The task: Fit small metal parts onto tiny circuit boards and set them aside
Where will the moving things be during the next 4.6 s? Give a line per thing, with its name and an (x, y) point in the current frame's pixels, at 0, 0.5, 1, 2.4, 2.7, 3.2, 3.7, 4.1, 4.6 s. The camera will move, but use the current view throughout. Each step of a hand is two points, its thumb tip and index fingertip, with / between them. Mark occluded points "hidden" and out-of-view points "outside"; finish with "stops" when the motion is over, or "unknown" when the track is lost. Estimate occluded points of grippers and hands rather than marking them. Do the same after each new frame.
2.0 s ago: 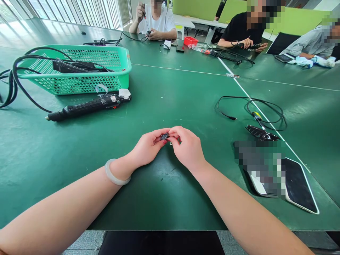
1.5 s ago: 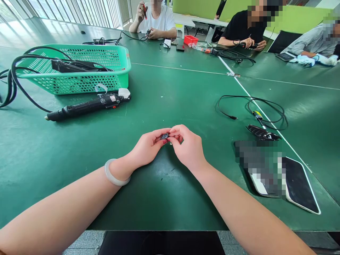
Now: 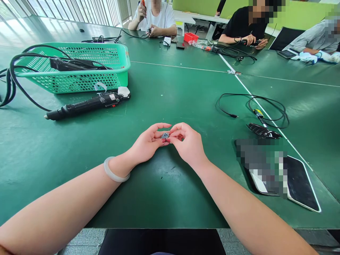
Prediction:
tiny blue circuit board: (165, 136) (156, 130) (157, 129) (158, 129) (159, 129) (159, 129) (159, 130) (159, 129) (161, 134)
left hand: (168, 139)/(171, 127) (159, 131)/(159, 126) (160, 130)/(155, 127) (160, 133)/(160, 126) (161, 134)/(161, 127) (162, 133)/(161, 127) (162, 133)/(161, 127) (162, 133)/(161, 127) (165, 139)/(165, 132)
right hand: (169, 137)/(169, 134) (172, 141)/(169, 141) (172, 135)/(169, 138) (162, 144)/(162, 144) (162, 142)/(163, 145) (163, 140)/(164, 144) (159, 145)/(160, 144) (161, 141)/(161, 144) (168, 135)/(164, 136)

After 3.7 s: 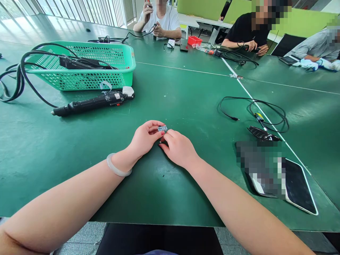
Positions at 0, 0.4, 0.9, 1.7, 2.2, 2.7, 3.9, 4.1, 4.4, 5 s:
tiny blue circuit board: (163, 129) (162, 129) (164, 133) (160, 127) (166, 137) (167, 141) (156, 127) (160, 128) (162, 131) (164, 134)
small silver metal part: (160, 142) hidden hidden hidden hidden hidden hidden hidden (167, 136) (168, 136)
left hand: (165, 132)/(164, 126) (165, 132)/(164, 126) (168, 139)/(168, 132) (162, 130)/(163, 122) (169, 138)/(170, 134) (170, 141)/(171, 137) (160, 129)/(153, 126) (163, 131)/(156, 128) (165, 134)/(159, 131) (166, 138)/(162, 135)
right hand: (161, 144)/(163, 143) (163, 140)/(163, 143) (171, 134)/(167, 135) (164, 140)/(163, 143) (175, 134)/(172, 141) (174, 137)/(169, 144) (160, 143)/(157, 144) (166, 139)/(163, 142) (171, 135)/(168, 138) (171, 135)/(172, 137)

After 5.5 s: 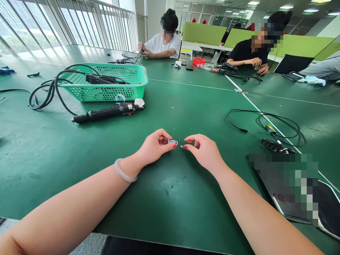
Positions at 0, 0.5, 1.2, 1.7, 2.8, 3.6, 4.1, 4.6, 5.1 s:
right hand: (184, 145)/(184, 142) (186, 145)/(184, 149) (183, 144)/(181, 147) (183, 146)/(180, 148) (183, 146)/(180, 142) (182, 148)/(179, 143) stops

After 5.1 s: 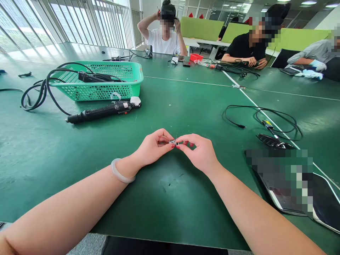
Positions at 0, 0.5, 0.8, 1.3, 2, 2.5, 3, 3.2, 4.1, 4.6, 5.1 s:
tiny blue circuit board: (173, 142) (172, 142) (172, 143) (173, 144) (173, 137) (174, 137) (173, 137) (173, 138) (131, 131) (112, 128) (108, 116)
left hand: (176, 145)/(171, 142) (175, 145)/(171, 142) (175, 146)/(171, 143) (174, 145)/(171, 143) (173, 149)/(170, 121) (174, 148)/(161, 115) (173, 149)/(162, 115) (173, 144)/(162, 117) (113, 130)/(116, 129) (114, 133)/(114, 129) (114, 120)/(116, 118)
right hand: (178, 145)/(175, 142) (178, 145)/(174, 144) (178, 145)/(174, 145) (177, 145)/(174, 143) (179, 139)/(175, 135) (178, 138)/(176, 132) (177, 139)/(176, 132) (176, 140)/(175, 134) (180, 142)/(178, 130) stops

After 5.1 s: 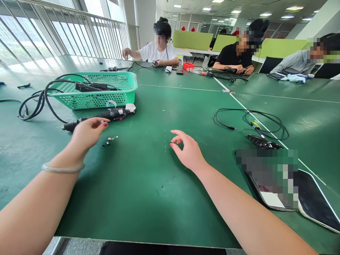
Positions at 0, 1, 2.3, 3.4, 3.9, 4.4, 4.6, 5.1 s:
tiny blue circuit board: (103, 123) (155, 137) (166, 146) (167, 149) (159, 140) (160, 142) (162, 144) (163, 147)
left hand: (109, 126)/(111, 125) (159, 136)/(160, 134) (170, 150)/(175, 143) (167, 156)/(174, 143) (164, 145)/(165, 138) (163, 147)/(164, 140) (164, 149)/(164, 142) (167, 152)/(164, 146)
right hand: (173, 144)/(170, 133) (170, 158)/(170, 150) (171, 147)/(170, 149) (171, 148)/(170, 153) (176, 149)/(174, 146) (172, 150)/(170, 152) (171, 150)/(169, 154) (167, 147)/(164, 148)

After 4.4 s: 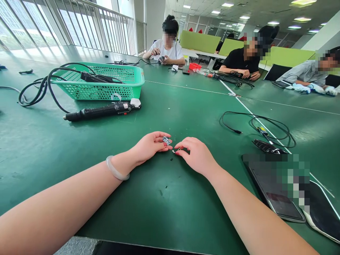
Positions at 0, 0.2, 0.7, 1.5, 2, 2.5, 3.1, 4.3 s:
tiny blue circuit board: (166, 140) (167, 142) (169, 146) (173, 150) (172, 152) (171, 147) stops
left hand: (169, 145)/(170, 138) (169, 147)/(170, 140) (174, 151)/(170, 144) (173, 155)/(173, 148) (174, 155)/(175, 152) (173, 149)/(172, 146) (173, 148)/(168, 144) (173, 151)/(168, 144)
right hand: (178, 150)/(175, 151) (177, 149)/(174, 153) (174, 145)/(170, 146) (181, 146)/(179, 151) (178, 150)/(174, 156) (179, 146)/(178, 149) (178, 145)/(176, 147) (181, 147)/(177, 150)

